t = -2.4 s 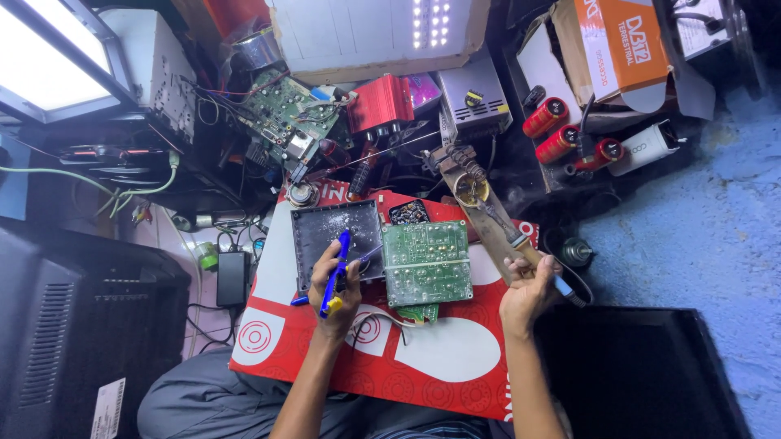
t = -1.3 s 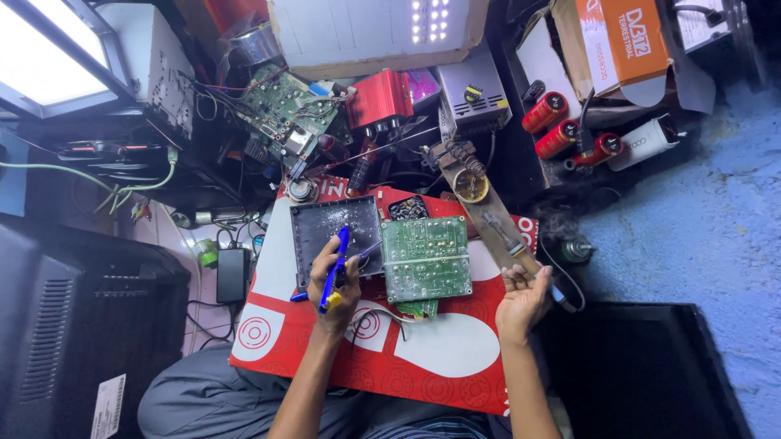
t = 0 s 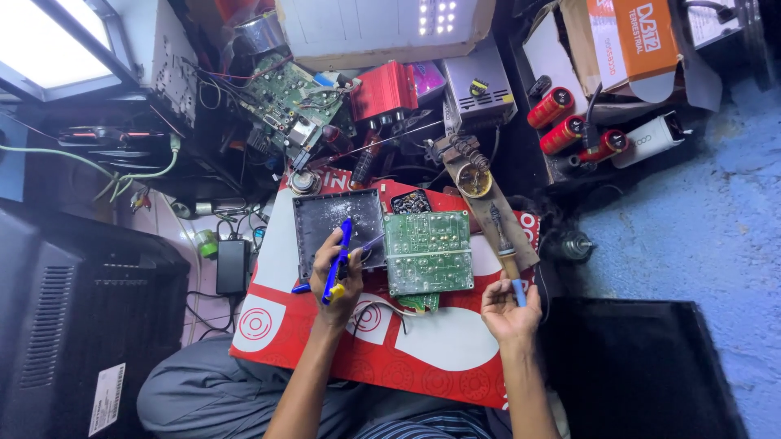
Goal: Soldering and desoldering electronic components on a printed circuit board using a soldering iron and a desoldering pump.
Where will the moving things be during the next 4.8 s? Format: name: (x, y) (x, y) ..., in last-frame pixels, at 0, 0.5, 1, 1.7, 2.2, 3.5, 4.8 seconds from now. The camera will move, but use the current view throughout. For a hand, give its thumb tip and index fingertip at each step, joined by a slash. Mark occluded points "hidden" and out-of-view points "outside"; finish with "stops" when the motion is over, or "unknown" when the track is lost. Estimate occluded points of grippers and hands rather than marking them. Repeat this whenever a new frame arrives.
blue and yellow desoldering pump: (337, 261) (337, 262) (336, 263) (346, 264) (359, 264) (367, 272) (367, 272)
left hand: (359, 252)/(340, 251) (359, 252)/(339, 251) (357, 258)/(337, 252) (367, 254)/(350, 252) (376, 259)/(378, 251) (405, 287)/(390, 256) (404, 285)/(387, 253)
right hand: (535, 287)/(507, 276) (538, 281)/(506, 276) (482, 282)/(481, 280) (468, 276)/(472, 270) (469, 280)/(471, 272) (474, 281)/(470, 268) (414, 313)/(428, 290)

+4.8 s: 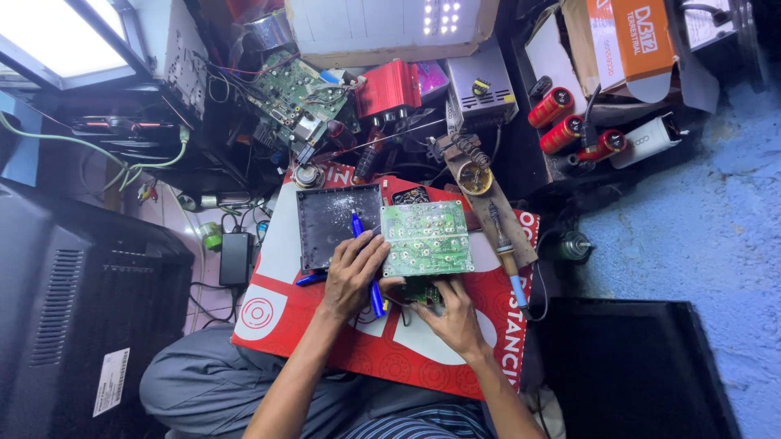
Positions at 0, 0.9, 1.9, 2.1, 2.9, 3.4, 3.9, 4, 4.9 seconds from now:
small yellow and green circuit board: (421, 291) (424, 295) (446, 292) (447, 296) (457, 263) (456, 258) (457, 259) (457, 258) (422, 241)
right hand: (413, 306)/(427, 284) (416, 313)/(432, 282) (446, 306)/(451, 284) (465, 306)/(449, 286) (484, 266)/(441, 261) (482, 266)/(438, 249) (475, 268)/(438, 248) (468, 271)/(441, 247) (411, 264)/(442, 233)

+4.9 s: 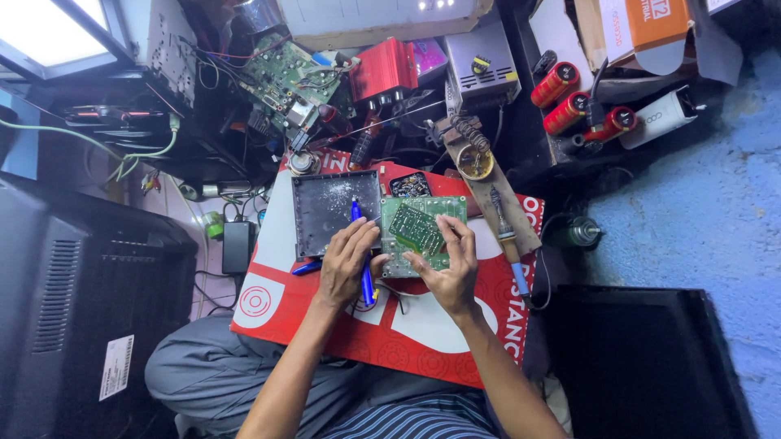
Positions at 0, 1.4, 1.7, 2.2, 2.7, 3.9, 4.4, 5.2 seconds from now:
blue and yellow desoldering pump: (362, 252) (366, 157) (378, 153) (378, 151) (383, 165) (364, 203) (344, 204) hidden
small yellow and green circuit board: (416, 229) (411, 150) (417, 148) (414, 159) (419, 175) (428, 184) (421, 187) (432, 178)
left hand: (391, 254)/(379, 228) (385, 146)/(389, 132) (386, 153)/(401, 119) (386, 155)/(393, 135) (391, 172)/(389, 164) (367, 215)/(361, 212) (344, 233)/(340, 225) (364, 185)/(380, 181)
right hand: (406, 253)/(437, 220) (433, 158)/(426, 159) (440, 156)/(431, 150) (447, 158)/(416, 161) (424, 204)/(429, 149) (419, 207)/(429, 155) (416, 218)/(427, 160) (421, 207)/(439, 152)

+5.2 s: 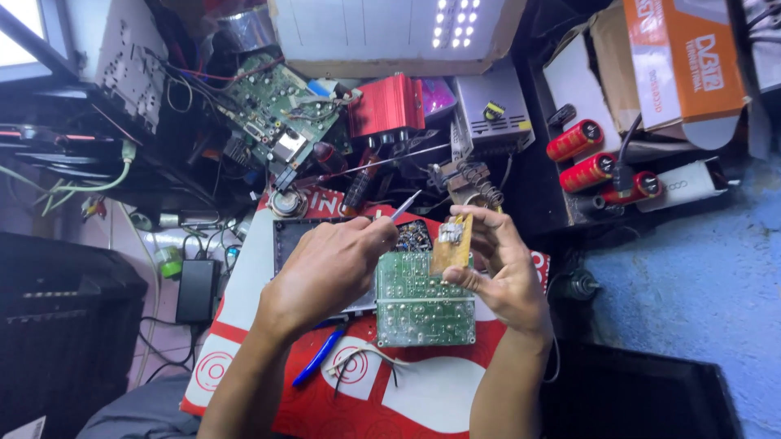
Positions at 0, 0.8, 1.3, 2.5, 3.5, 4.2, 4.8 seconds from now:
small yellow and green circuit board: (451, 244) (410, 270) (413, 280) (428, 391) (432, 363) (431, 363) (433, 381)
metal tweezers: (393, 217) hidden hidden (381, 372) hidden hidden (389, 371)
left hand: (370, 248)/(387, 242) (339, 342)/(333, 345) (407, 397)/(396, 381) (381, 365)/(375, 359) (377, 351)/(378, 346) (373, 360)/(386, 358) (364, 364)/(375, 364)
right hand: (438, 278)/(460, 213) (399, 305)/(409, 240) (402, 317)/(411, 253) (436, 390)/(426, 355) (454, 354)/(434, 333) (456, 349)/(432, 332) (455, 367)/(431, 345)

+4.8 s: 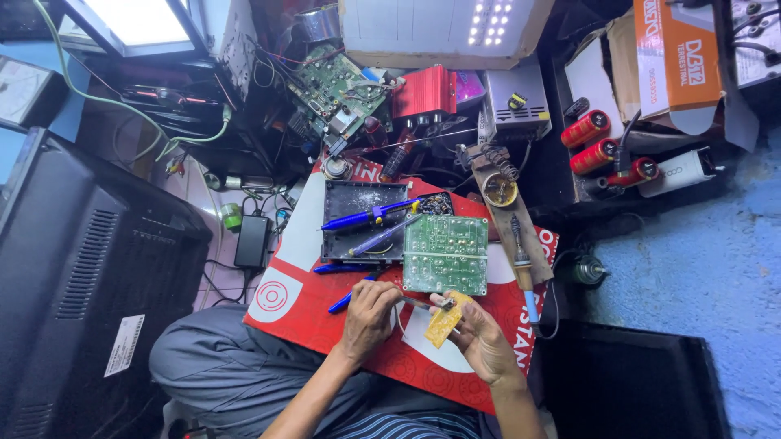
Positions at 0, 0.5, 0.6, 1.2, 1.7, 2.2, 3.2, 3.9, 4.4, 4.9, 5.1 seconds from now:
small yellow and green circuit board: (445, 318) (445, 324) (445, 323) (443, 326) (449, 325) (471, 238) (476, 156) (475, 170) stops
metal tweezers: (410, 301) (412, 298) (412, 298) (413, 300) (414, 298) (391, 223) (416, 195) (408, 197) (412, 191) (413, 157) (412, 154)
left hand: (391, 294)/(399, 296) (385, 295)/(391, 292) (385, 295)/(391, 290) (393, 297)/(405, 286) (387, 293)/(397, 285) (405, 222)/(409, 215) (460, 182)/(455, 171) (453, 185)/(447, 173) (447, 191)/(446, 177) (440, 166)/(440, 161) (443, 160)/(447, 159)
right hand: (465, 306)/(446, 293) (446, 325)/(446, 298) (446, 325)/(448, 298) (441, 333)/(445, 303) (452, 329)/(449, 298) (458, 263)/(488, 219) (458, 191)/(500, 166) (455, 201)/(505, 165) (477, 212)/(495, 162) (478, 204)/(492, 150) (477, 202)/(499, 145)

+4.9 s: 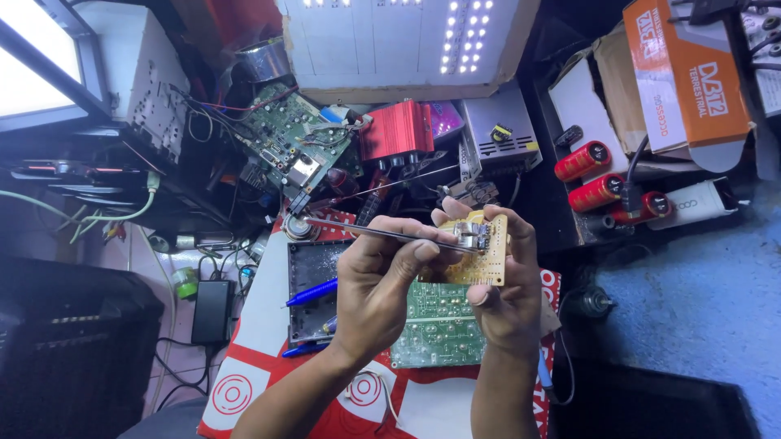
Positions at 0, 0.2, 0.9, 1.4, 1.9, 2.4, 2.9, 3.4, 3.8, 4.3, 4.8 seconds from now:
small yellow and green circuit board: (466, 249) (465, 245) (477, 234) (473, 236) (465, 238) (464, 235) (464, 232) (463, 231) (464, 231) (461, 251) (472, 251)
metal tweezers: (390, 235) (389, 229) (421, 304) (396, 290) (388, 281) (420, 320) (422, 323) (424, 324) (427, 331) (370, 242) (370, 210)
left hand: (427, 245)/(427, 237) (430, 235)/(434, 232) (463, 274)/(476, 274) (447, 270)/(453, 263) (448, 264)/(442, 254) (465, 290)/(449, 271) (469, 290)/(452, 274) (469, 290)/(450, 274) (461, 283)/(452, 269) (422, 239)/(427, 237) (415, 214)/(417, 218)
right hand: (482, 296)/(489, 213) (479, 287)/(497, 203) (492, 272)/(507, 194) (474, 277)/(504, 198) (439, 281)/(497, 216) (466, 294)/(494, 237) (466, 297)/(491, 235) (462, 293)/(488, 235) (454, 279)/(478, 229) (432, 276)/(473, 218) (434, 273)/(469, 239)

